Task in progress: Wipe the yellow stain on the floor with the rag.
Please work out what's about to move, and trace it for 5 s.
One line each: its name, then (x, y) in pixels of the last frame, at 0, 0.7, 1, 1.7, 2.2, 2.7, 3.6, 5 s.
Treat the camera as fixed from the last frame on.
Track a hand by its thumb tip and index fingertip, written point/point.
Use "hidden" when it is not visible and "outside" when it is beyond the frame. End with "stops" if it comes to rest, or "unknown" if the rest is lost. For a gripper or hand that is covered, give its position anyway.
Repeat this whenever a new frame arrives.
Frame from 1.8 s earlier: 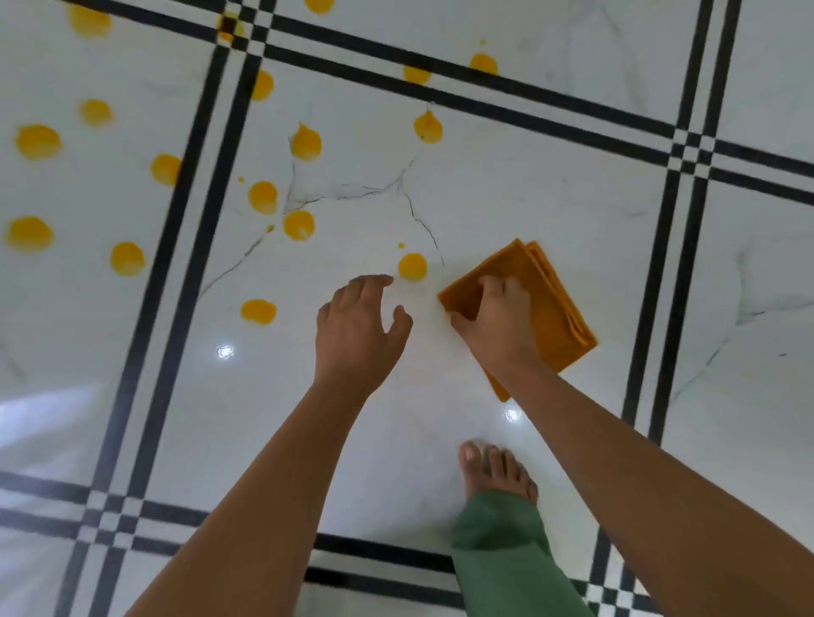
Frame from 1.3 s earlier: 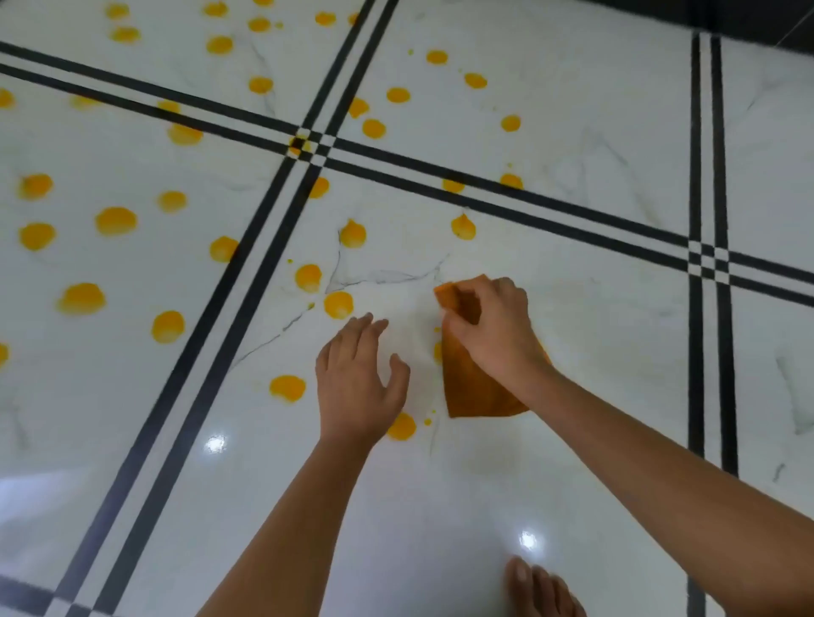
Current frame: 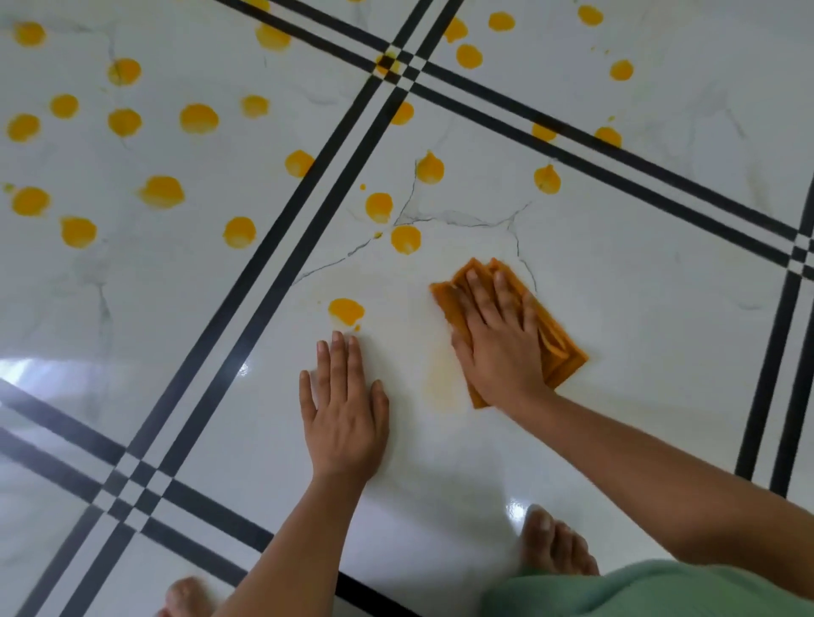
orange rag: (505, 333) (493, 318) (479, 283) (411, 243) (380, 313) (394, 239) (412, 247) (456, 206)
left hand: (373, 379)/(340, 338) (337, 366)/(308, 323) (318, 337)/(289, 296) (298, 320)/(267, 279) (287, 329)/(257, 287) (297, 309)/(274, 266) (341, 265)/(308, 225) (495, 216)/(494, 168)
right hand: (456, 326)/(462, 282) (444, 309)/(454, 268) (434, 266)/(445, 228) (368, 236)/(378, 198) (339, 328)/(318, 296) (354, 231)/(359, 199) (380, 218)/(392, 182) (567, 208)/(593, 183)

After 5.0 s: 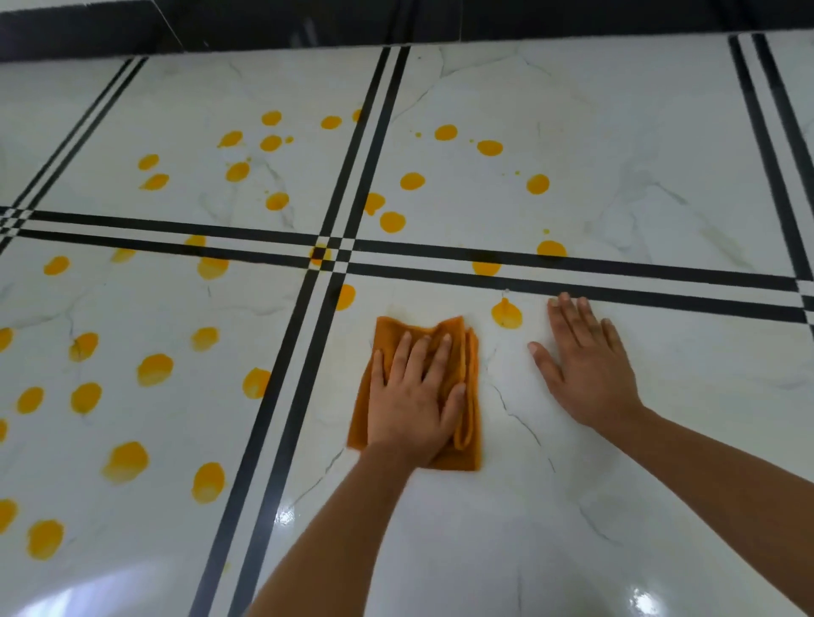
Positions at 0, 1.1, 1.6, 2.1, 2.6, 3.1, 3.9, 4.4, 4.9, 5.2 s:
orange rag: (417, 394) (470, 306) (485, 289) (517, 293) (507, 233) (498, 201) (461, 167) (432, 158) (404, 158) (382, 180)
left hand: (464, 381)/(446, 327) (514, 291)/(491, 250) (533, 276)/(506, 237) (570, 298)/(568, 253) (559, 234)/(553, 200) (544, 197)/(540, 162) (502, 165)/(495, 135) (472, 152)/(460, 122) (444, 147)/(426, 118) (421, 172)/(401, 142)
right hand: (537, 344)/(555, 299) (585, 302)/(596, 266) (584, 295)/(597, 268) (599, 248)/(607, 221) (602, 215)/(610, 195) (588, 168)/(591, 149) (528, 148)/(534, 125) (496, 142)/(501, 118) (478, 156)/(483, 127) (459, 170)/(464, 144)

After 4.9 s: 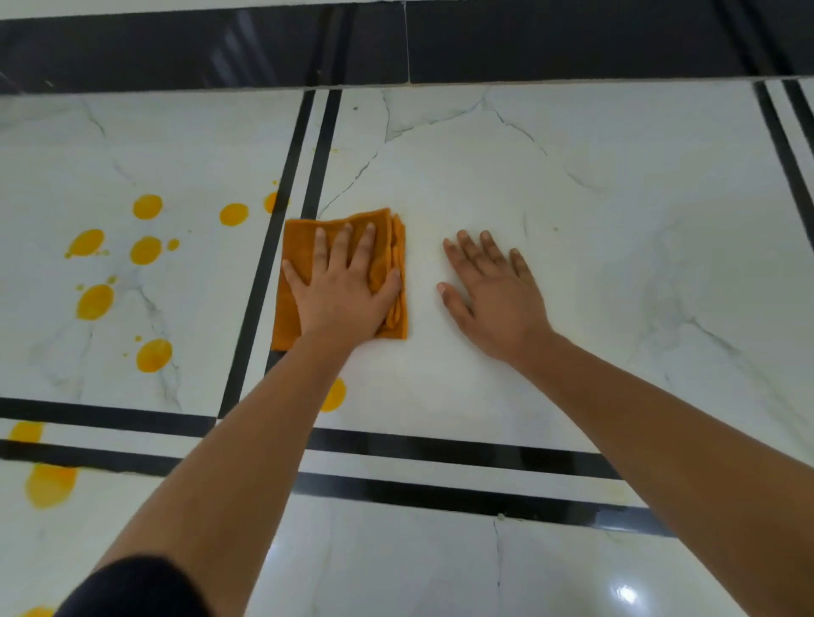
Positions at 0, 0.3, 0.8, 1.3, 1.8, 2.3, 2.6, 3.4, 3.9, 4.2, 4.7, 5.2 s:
orange rag: (341, 280) (308, 329) (312, 377) (320, 324) (301, 213) (260, 216) (248, 240) (142, 232) (103, 253) (106, 291) (158, 323) (216, 434)
left hand: (396, 266)/(369, 219) (364, 319)/(334, 263) (247, 371)/(239, 319) (202, 307)/(185, 266) (226, 268)/(200, 246) (230, 271)/(191, 263) (195, 301)/(155, 301) (72, 320)/(10, 316) (38, 342)/outside (43, 378)/outside (110, 455)/(52, 450) (165, 551)/(106, 529)
right hand: (446, 282)/(450, 234) (420, 308)/(425, 261) (284, 370)/(304, 302) (270, 309)/(290, 264) (262, 203)/(272, 176) (237, 227)/(218, 215) (219, 250)/(200, 235) (105, 242)/(78, 217) (59, 284)/(37, 258) (64, 329)/(47, 306) (119, 361)/(97, 333) (212, 474)/(173, 450)

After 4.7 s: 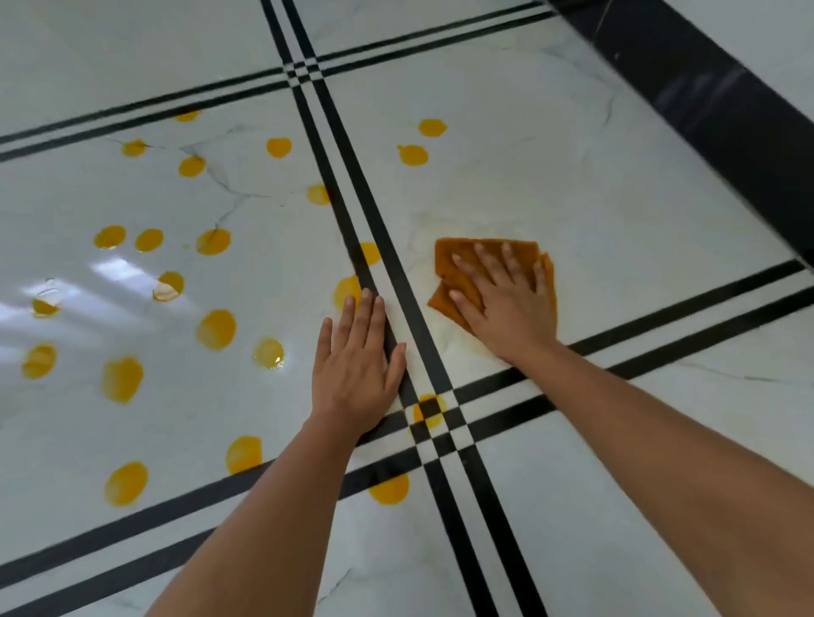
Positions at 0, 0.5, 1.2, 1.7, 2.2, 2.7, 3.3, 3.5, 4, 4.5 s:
orange rag: (495, 291) (448, 409) (437, 467) (450, 459) (318, 510) (245, 510) (134, 527) (88, 502) (73, 397) (23, 384)
left hand: (400, 343)/(376, 290) (362, 437)/(347, 367) (319, 504)/(315, 421) (494, 483)/(489, 395) (369, 558)/(353, 466) (313, 514)/(288, 443) (195, 543)/(166, 457) (146, 503)/(109, 428) (131, 396)/(100, 343) (79, 371)/(45, 327)
right hand: (455, 288)/(460, 251) (422, 430)/(415, 375) (388, 484)/(403, 409) (519, 464)/(532, 410) (423, 479)/(433, 408) (350, 469)/(366, 402) (249, 486)/(273, 416) (202, 490)/(233, 422) (175, 451)/(201, 392) (124, 411)/(154, 354)

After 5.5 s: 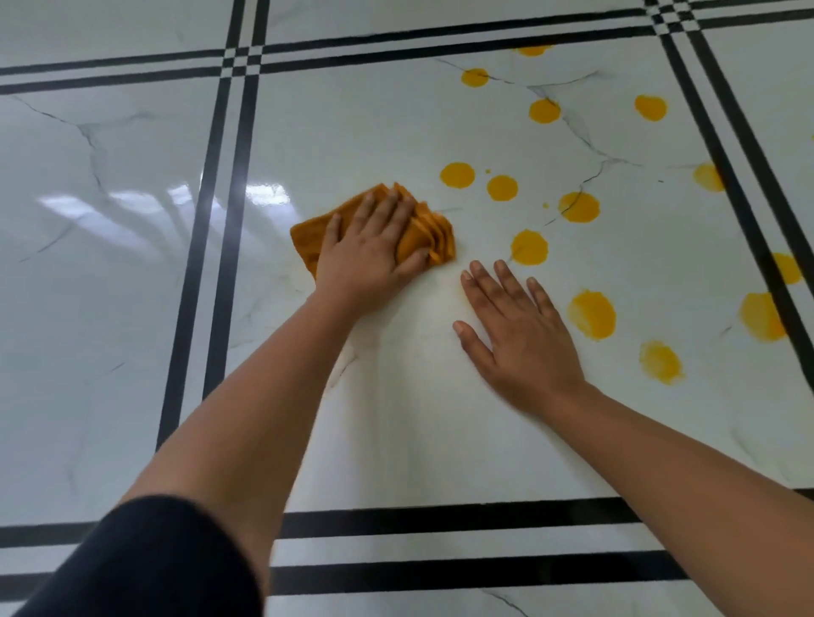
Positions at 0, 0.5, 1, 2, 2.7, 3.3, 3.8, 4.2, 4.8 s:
orange rag: (371, 237) (374, 243) (445, 324) (554, 445) (724, 496) (726, 470) hidden hidden hidden
left hand: (425, 240)/(406, 188) (428, 244)/(406, 194) (511, 332)/(480, 268) (558, 422)/(521, 384) (813, 433)/(785, 410) (694, 412)/(647, 382) unknown
right hand: (462, 320)/(469, 270) (460, 320)/(471, 271) (566, 383)/(562, 330) (752, 477)/(729, 400) (798, 494)/(757, 434) (780, 434)/(764, 421) unknown

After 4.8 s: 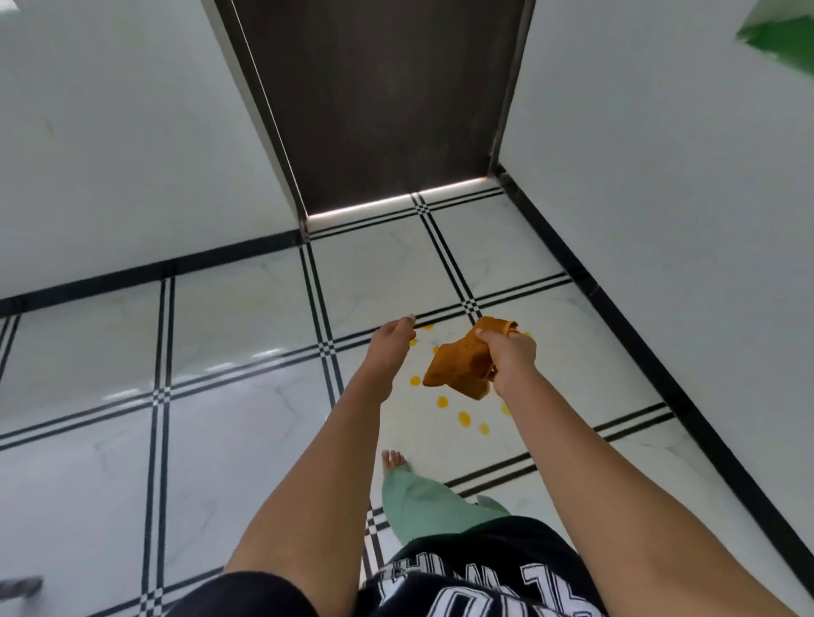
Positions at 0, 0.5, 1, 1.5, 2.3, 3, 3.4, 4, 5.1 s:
orange rag: (468, 359) (419, 235) (437, 200) (510, 238) (522, 354) (525, 334) (523, 356) (503, 389) (445, 408)
left hand: (413, 316)/(412, 322) (390, 197)/(391, 215) (433, 160)/(433, 176) (515, 218)/(509, 228) (523, 326)/(535, 330) (527, 311)/(542, 315) (524, 321)/(541, 327) (515, 364)/(530, 371) (486, 383)/(496, 398)
right hand: (475, 331)/(489, 330) (427, 214)/(440, 220) (452, 185)/(465, 203) (520, 237)/(522, 245) (532, 344)/(537, 366) (520, 320)/(534, 326) (523, 345)/(539, 357) (505, 379)/(518, 392) (458, 404)/(458, 422)

